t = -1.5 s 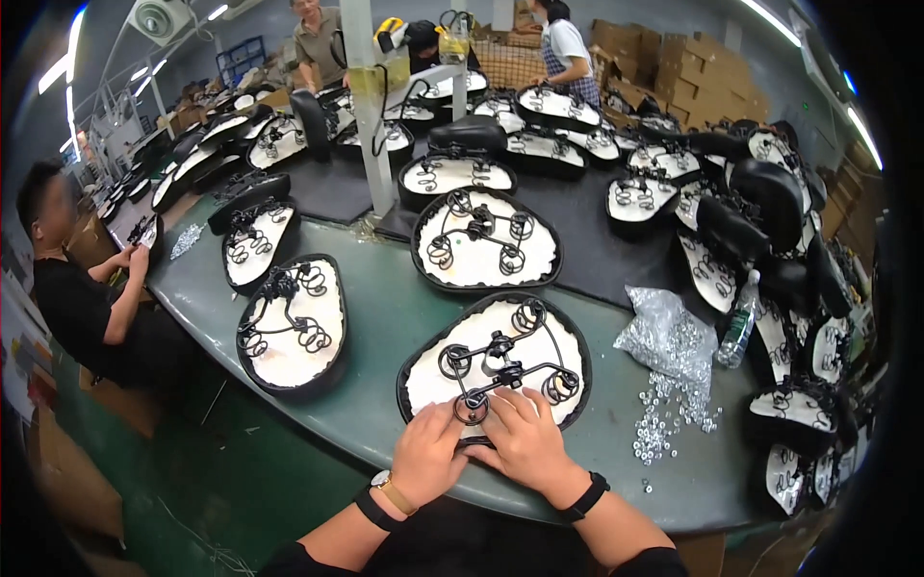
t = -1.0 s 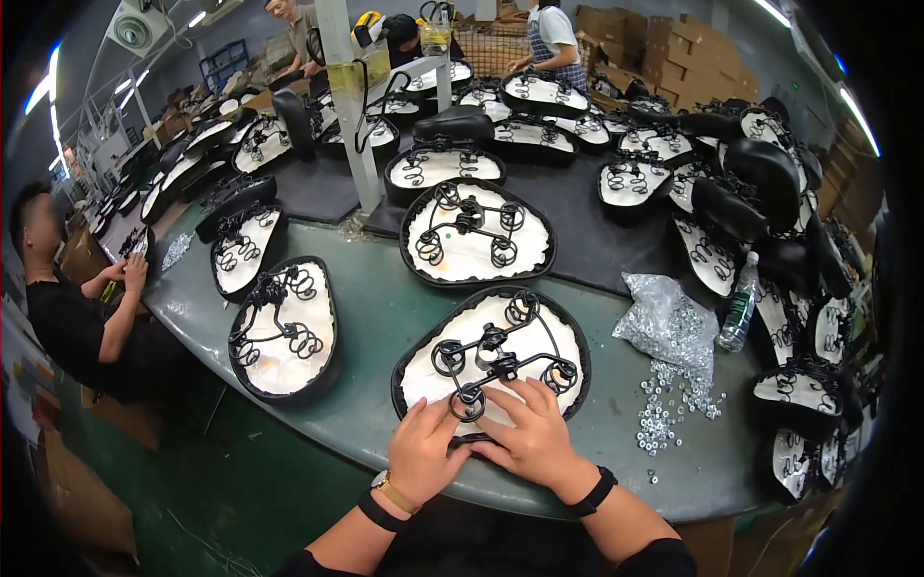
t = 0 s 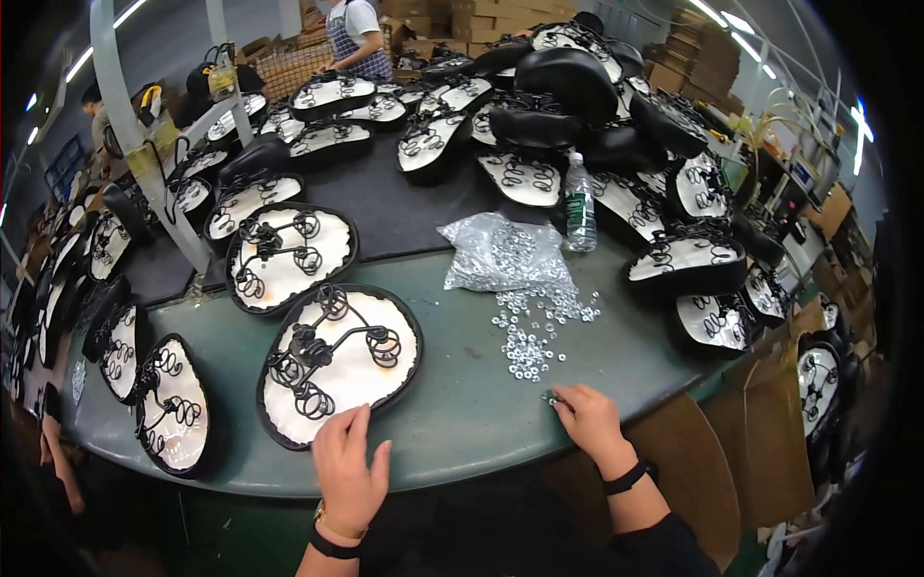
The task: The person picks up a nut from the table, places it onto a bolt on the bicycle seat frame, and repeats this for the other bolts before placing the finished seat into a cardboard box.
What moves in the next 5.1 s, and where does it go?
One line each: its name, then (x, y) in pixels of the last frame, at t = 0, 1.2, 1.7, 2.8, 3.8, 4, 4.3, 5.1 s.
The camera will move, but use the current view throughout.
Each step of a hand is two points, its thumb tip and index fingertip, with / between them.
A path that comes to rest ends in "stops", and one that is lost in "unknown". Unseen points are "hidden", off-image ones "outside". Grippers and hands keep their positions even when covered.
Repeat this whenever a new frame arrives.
black bicycle seat with white underside and springs: (341, 365) (354, 402) (347, 391) (347, 391) (347, 391) (347, 391) (347, 391) (353, 383)
small silver nut: (553, 401) (530, 416) (390, 434) hidden hidden hidden hidden hidden
left hand: (384, 450)/(361, 410) (400, 480)/(353, 445) (399, 475)/(370, 443) (400, 473)/(379, 453) (386, 474)/(362, 434) (386, 479)/(358, 435) (384, 478)/(358, 435) (372, 468)/(346, 431)
right hand: (554, 407)/(553, 391) (538, 418)/(538, 411) (405, 438)/(401, 429) (403, 440)/(395, 425) (387, 471)/(372, 435) (389, 479)/(371, 438) (389, 476)/(375, 438) (421, 358)/(408, 317)

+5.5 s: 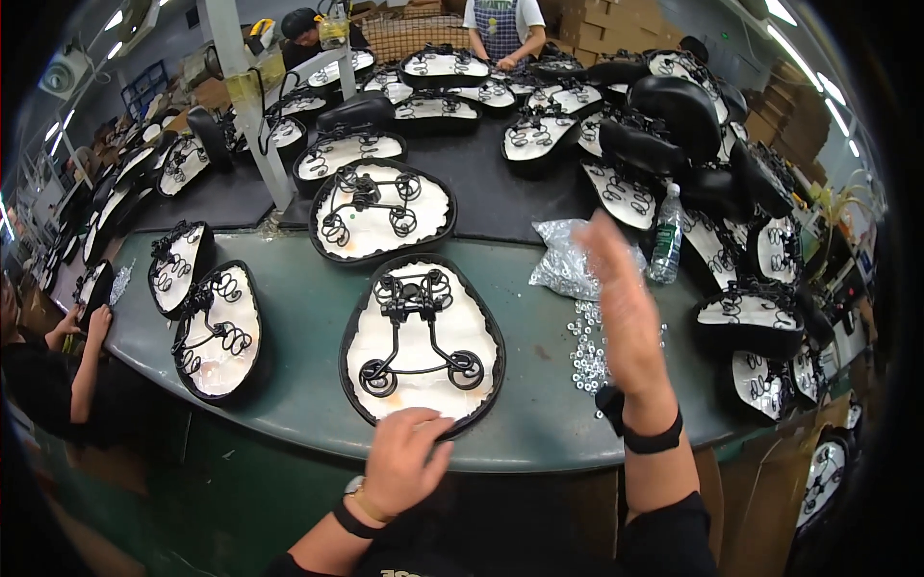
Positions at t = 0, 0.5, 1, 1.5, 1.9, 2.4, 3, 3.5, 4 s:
black bicycle seat with white underside and springs: (423, 346) (440, 350) (460, 361) (462, 362) (455, 358) (453, 349) stops
small silver nut: (599, 414) (599, 417) (599, 418) (590, 436) (580, 432) (469, 400) hidden hidden hidden
left hand: (442, 443)/(441, 421) (470, 460)/(466, 432) (459, 474)/(472, 435) (468, 461)/(476, 429) (448, 452)/(455, 421) (427, 439)/(435, 403) (444, 439)/(444, 398) stops
right hand: (587, 299)/(590, 236) (545, 318)/(557, 274) (603, 438)/(608, 422) (596, 435)/(601, 430) (586, 438)/(587, 429) (479, 406)/(475, 396) (463, 396)/(455, 388) (469, 423)/(466, 400) (465, 440)/(463, 399)

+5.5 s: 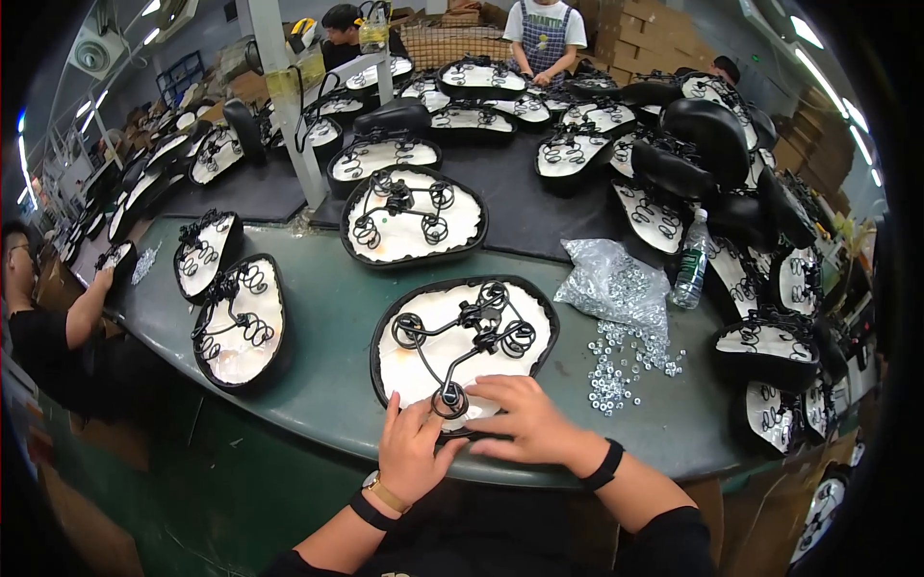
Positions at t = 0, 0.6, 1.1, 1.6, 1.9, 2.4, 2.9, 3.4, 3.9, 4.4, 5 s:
black bicycle seat with white underside and springs: (463, 353) (473, 367) (472, 382) (476, 382) (471, 381) stops
small silver nut: hidden hidden (593, 399) (590, 407) (572, 434) (570, 430) (514, 431) hidden hidden hidden hidden
left hand: (461, 442)/(449, 404) (419, 441)/(413, 411) (461, 467)/(465, 453) (476, 463)/(476, 458) (477, 465)/(474, 457) (485, 462)/(477, 430) (486, 466)/(488, 430) (479, 466)/(482, 442) (476, 464)/(477, 446) (486, 468)/(483, 446) (474, 474)/(473, 442)
right hand: (480, 442)/(481, 415) (560, 338)/(549, 314) (593, 430)/(597, 407) (585, 414)/(591, 405) (576, 433)/(577, 435) (571, 437)/(576, 430) (508, 434)/(514, 429) (504, 431)/(506, 427) (489, 461)/(499, 437) (491, 458)/(503, 440) (479, 472)/(493, 441)

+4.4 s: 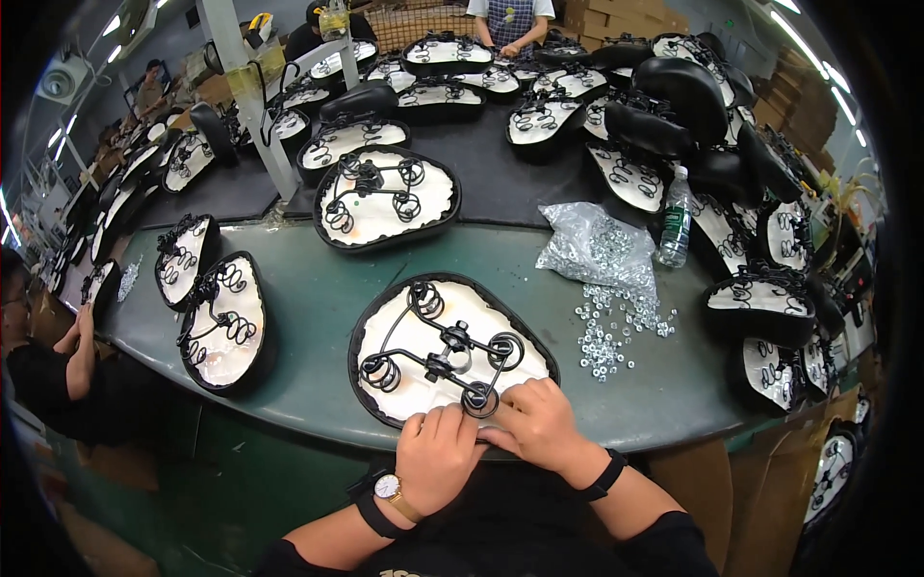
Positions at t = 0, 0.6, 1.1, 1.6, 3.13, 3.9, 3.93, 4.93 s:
black bicycle seat with white underside and springs: (452, 355) (452, 355) (452, 355) (452, 355) (446, 378) (459, 386) (462, 383) (635, 416)
left hand: (479, 444)/(472, 421) (468, 451)/(462, 418) (475, 438)/(475, 408) (466, 443)/(466, 403) (448, 462)/(449, 438) (475, 479)/(466, 446) (479, 479)/(471, 447) (383, 331)/(374, 294)
right hand: (482, 433)/(493, 414) (472, 449)/(483, 416) (479, 442)/(491, 408) (481, 445)/(487, 407) (524, 410)/(516, 401) (490, 474)/(490, 440) (499, 473)/(496, 440) (681, 488)/(677, 459)

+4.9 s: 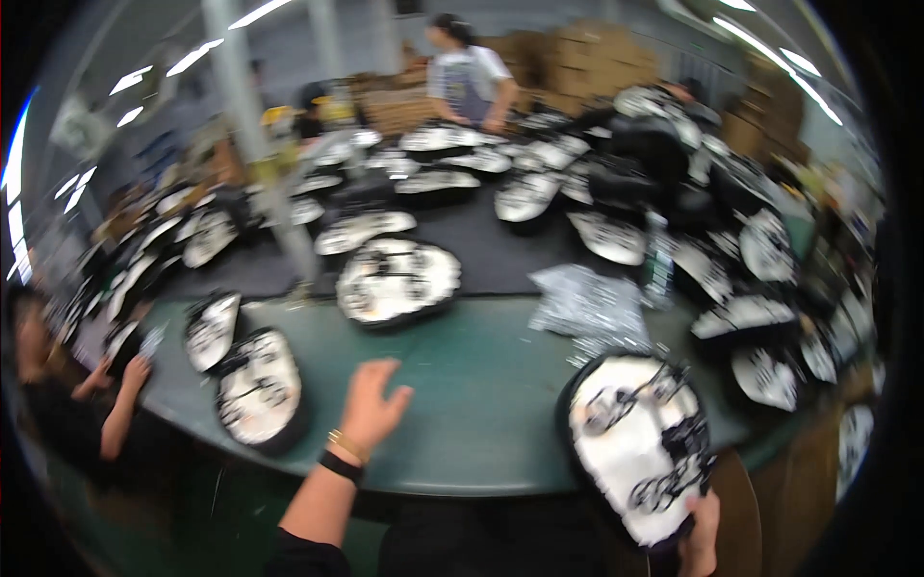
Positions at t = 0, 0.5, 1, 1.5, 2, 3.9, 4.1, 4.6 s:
black bicycle seat with white underside and springs: (638, 444) (704, 567) (659, 545) hidden hidden hidden hidden hidden
black bicycle seat with green-dotted white underside: (399, 281) (402, 286) (468, 367) (441, 370) (481, 402) (438, 388) stops
small silver nut: hidden hidden hidden (624, 398) (602, 447) hidden hidden hidden
left hand: (406, 393)/(396, 362) (364, 334)/(366, 324) (441, 449)/(440, 430) (392, 448)/(386, 432) (524, 490)/(515, 480) (466, 491)/(462, 449) (475, 487)/(461, 444) (452, 470)/(443, 435)
right hand: (691, 499)/(684, 475) outside (712, 544)/(711, 536) (620, 414)/(623, 396) (606, 451)/(607, 448) (474, 444)/(469, 439) (473, 446)/(469, 440) (453, 449)/(454, 437)

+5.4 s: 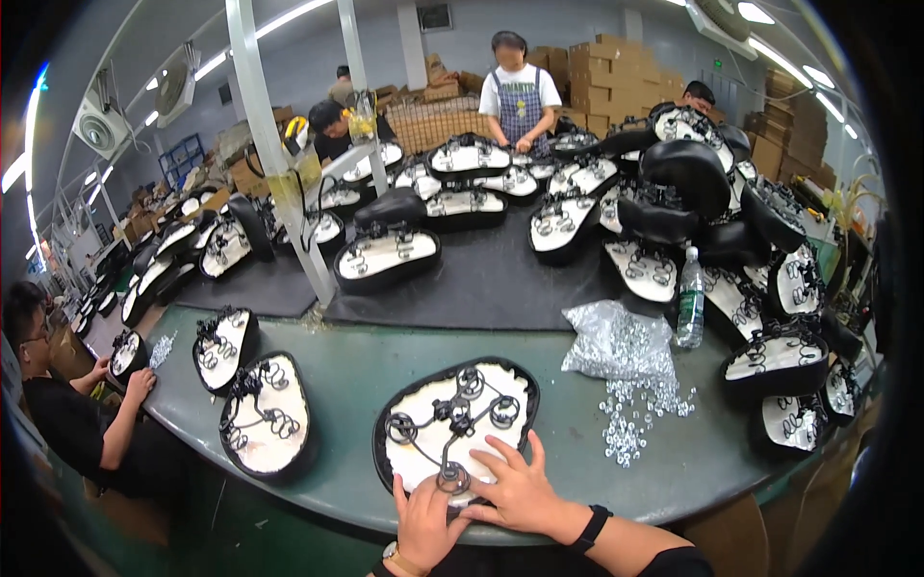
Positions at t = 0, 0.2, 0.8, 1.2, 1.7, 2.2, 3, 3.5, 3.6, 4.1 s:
left hand: (473, 513)/(457, 482) (472, 512)/(455, 480) (474, 514)/(462, 476) (476, 510)/(460, 478) (480, 503)/(470, 474) (494, 495)/(476, 466) (491, 499)/(469, 464) (493, 500)/(467, 471) (498, 498)/(474, 470) (496, 497)/(477, 464)
right hand: (464, 513)/(469, 486) (464, 512)/(476, 486) (469, 515)/(473, 482) (466, 509)/(476, 478) (480, 501)/(482, 474) (492, 492)/(492, 465) (487, 499)/(488, 469) (580, 458)/(577, 430) (603, 453)/(600, 428) (599, 437)/(602, 435)

